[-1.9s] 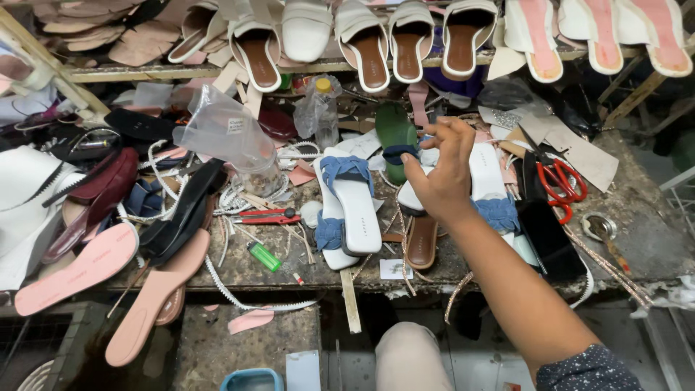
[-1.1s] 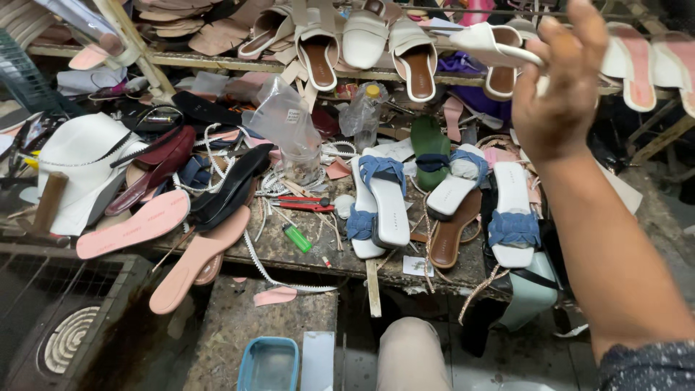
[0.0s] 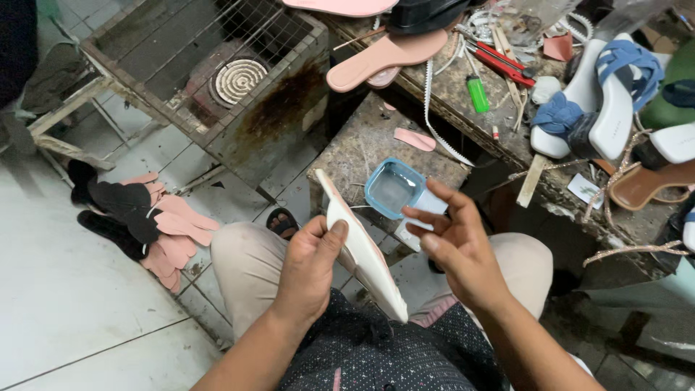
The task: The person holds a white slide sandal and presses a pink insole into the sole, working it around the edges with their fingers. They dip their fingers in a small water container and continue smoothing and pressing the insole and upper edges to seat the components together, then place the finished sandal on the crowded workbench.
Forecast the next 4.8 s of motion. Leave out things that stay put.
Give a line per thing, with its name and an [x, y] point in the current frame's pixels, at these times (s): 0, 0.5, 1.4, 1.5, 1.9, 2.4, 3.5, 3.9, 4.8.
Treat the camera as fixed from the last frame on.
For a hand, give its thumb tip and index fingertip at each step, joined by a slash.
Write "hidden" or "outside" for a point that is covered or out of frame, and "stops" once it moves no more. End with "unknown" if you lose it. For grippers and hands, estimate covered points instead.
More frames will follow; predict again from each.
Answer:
white slide sandal with pink underside: [363, 252] [347, 237] [289, 266] [292, 264] [335, 264] [362, 259] [356, 265] stops
left hand: [337, 229]/[349, 234] [328, 231]/[345, 232] [258, 241]/[284, 222] [256, 232]/[289, 215] [300, 229]/[341, 219] [343, 250]/[351, 269] [349, 249]/[351, 269] [348, 244]/[350, 263] [351, 246]/[345, 264]
right hand: [426, 238]/[433, 186] [367, 291]/[380, 257] [385, 224]/[386, 197] [388, 226]/[388, 200] [418, 250]/[411, 202] [399, 305]/[420, 202] [398, 284]/[419, 217] [408, 279]/[421, 225] [407, 274]/[413, 221]

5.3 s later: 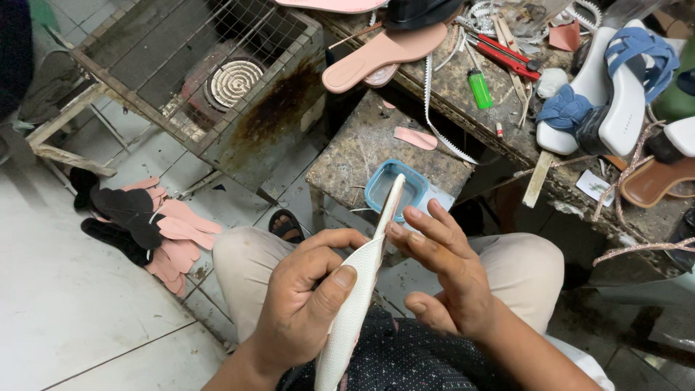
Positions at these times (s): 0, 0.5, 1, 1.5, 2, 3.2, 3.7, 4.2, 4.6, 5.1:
white slide sandal with pink underside: [359, 283] [361, 282] [363, 282] [362, 284] [362, 275] [371, 262] [369, 256] [360, 248] [330, 242] [315, 248]
left hand: [348, 272]/[353, 289] [349, 268]/[358, 283] [345, 262]/[350, 280] [353, 262]/[353, 283] [349, 253]/[354, 271] [360, 247]/[365, 261] [354, 239]/[366, 256] [344, 228]/[358, 242] [293, 209]/[316, 199] [271, 229]/[286, 225]
right hand: [408, 300]/[412, 235] [389, 277]/[396, 233] [399, 298]/[418, 244] [383, 292]/[396, 227] [378, 311]/[395, 249] [419, 294]/[420, 236] [413, 306]/[407, 250] [400, 316]/[392, 262] [400, 280]/[401, 226] [395, 223]/[398, 188]

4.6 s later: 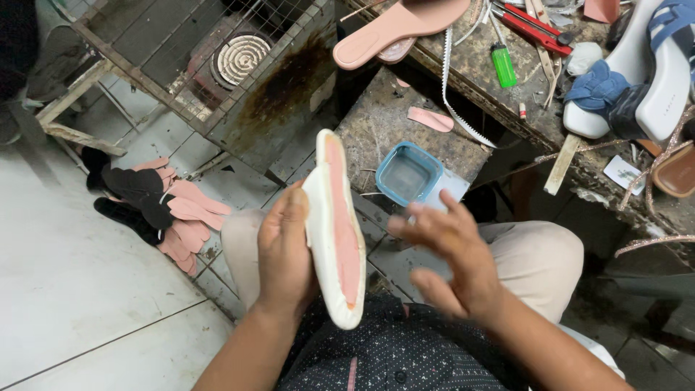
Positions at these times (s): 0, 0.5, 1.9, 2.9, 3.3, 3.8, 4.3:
white slide sandal with pink underside: [336, 230] [320, 235] [381, 270] [366, 251] [373, 264] [371, 263] [364, 259]
left hand: [296, 194]/[322, 183] [273, 214]/[289, 210] [360, 228]/[381, 235] [348, 206]/[364, 220] [363, 230]/[378, 240] [366, 238]/[375, 246] [349, 233]/[366, 243]
right hand: [410, 273]/[414, 216] [406, 210]/[410, 173] [420, 331]/[443, 243] [421, 376]/[416, 297] [445, 305]/[453, 236] [412, 289]/[410, 249] [399, 299]/[388, 258]

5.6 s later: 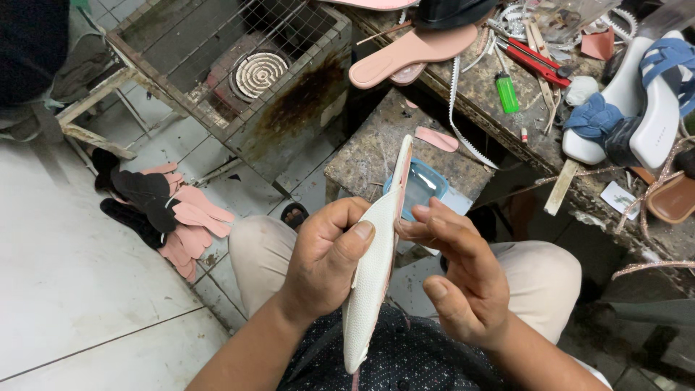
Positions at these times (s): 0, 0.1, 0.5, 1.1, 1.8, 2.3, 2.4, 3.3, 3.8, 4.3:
white slide sandal with pink underside: [376, 255] [375, 254] [371, 246] [376, 249] [368, 242] [363, 237] [360, 235] [322, 210] [353, 243] [354, 238]
left hand: [366, 228]/[379, 236] [362, 228]/[376, 238] [357, 216]/[371, 230] [358, 215]/[375, 223] [349, 207]/[365, 215] [343, 196]/[357, 211] [339, 195]/[353, 207] [291, 218]/[313, 186] [336, 201]/[352, 206] [334, 201]/[348, 198]
right hand: [429, 281]/[434, 219] [426, 287]/[430, 227] [435, 300]/[428, 239] [441, 293]/[445, 219] [414, 308]/[416, 237] [409, 318]/[404, 252] [409, 332]/[401, 267] [416, 223]/[421, 190] [442, 288]/[431, 228] [393, 358]/[401, 268]

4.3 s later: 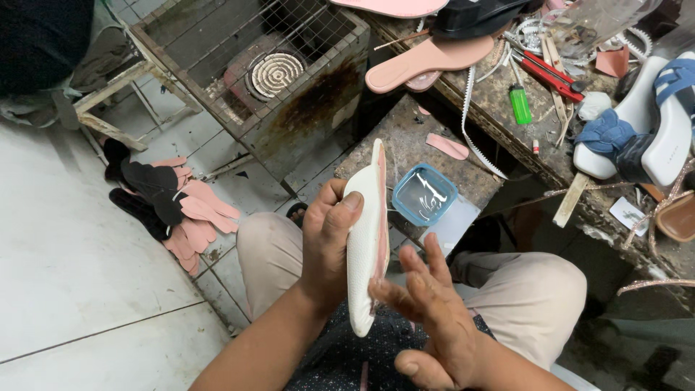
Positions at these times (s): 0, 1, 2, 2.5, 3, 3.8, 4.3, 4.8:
white slide sandal with pink underside: [367, 238] [374, 241] [363, 233] [379, 243] [372, 251] [372, 248] stops
left hand: [350, 200]/[363, 199] [366, 216]/[368, 215] [353, 196]/[356, 205] [369, 236]/[371, 217] [359, 243]/[359, 233] [361, 250]/[352, 238] [356, 243]/[354, 231] [356, 245]/[353, 233]
right hand: [402, 357]/[415, 268] [414, 307]/[433, 239] [391, 327]/[411, 263] [391, 293]/[434, 262] [398, 325]/[428, 243] [414, 315]/[431, 244] [408, 330]/[425, 261] [410, 312]/[426, 250]

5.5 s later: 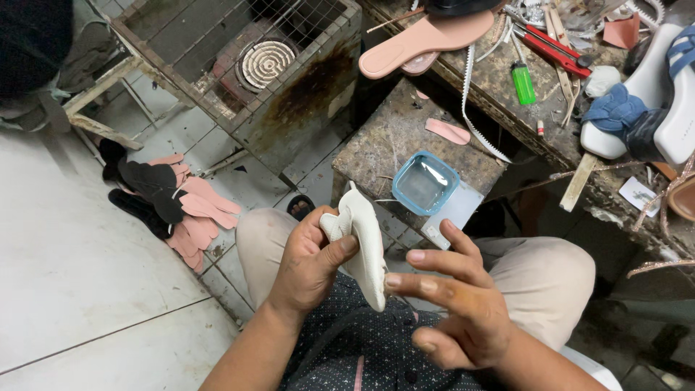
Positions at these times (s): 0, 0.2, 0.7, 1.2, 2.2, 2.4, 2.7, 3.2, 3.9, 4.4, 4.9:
white slide sandal with pink underside: [363, 242] [367, 246] [342, 223] [343, 237] [364, 249] [366, 249] [368, 248] [371, 251] [370, 249] [373, 252] [372, 256]
left hand: [349, 239]/[348, 227] [354, 242]/[354, 231] [317, 236]/[336, 209] [322, 242]/[344, 215] [359, 266]/[360, 235] [363, 265]/[361, 236] [364, 262]/[362, 234] [365, 262]/[367, 233] [365, 256]/[370, 233] [370, 257]/[377, 235] [369, 258]/[377, 240]
right hand: [416, 331]/[425, 275] [414, 316]/[423, 252] [414, 217]/[424, 181] [427, 223]/[434, 193] [450, 340]/[450, 263] [444, 334]/[444, 264] [435, 330]/[437, 267] [429, 304]/[434, 241] [425, 311]/[427, 247] [419, 300]/[429, 240] [413, 299]/[424, 246]

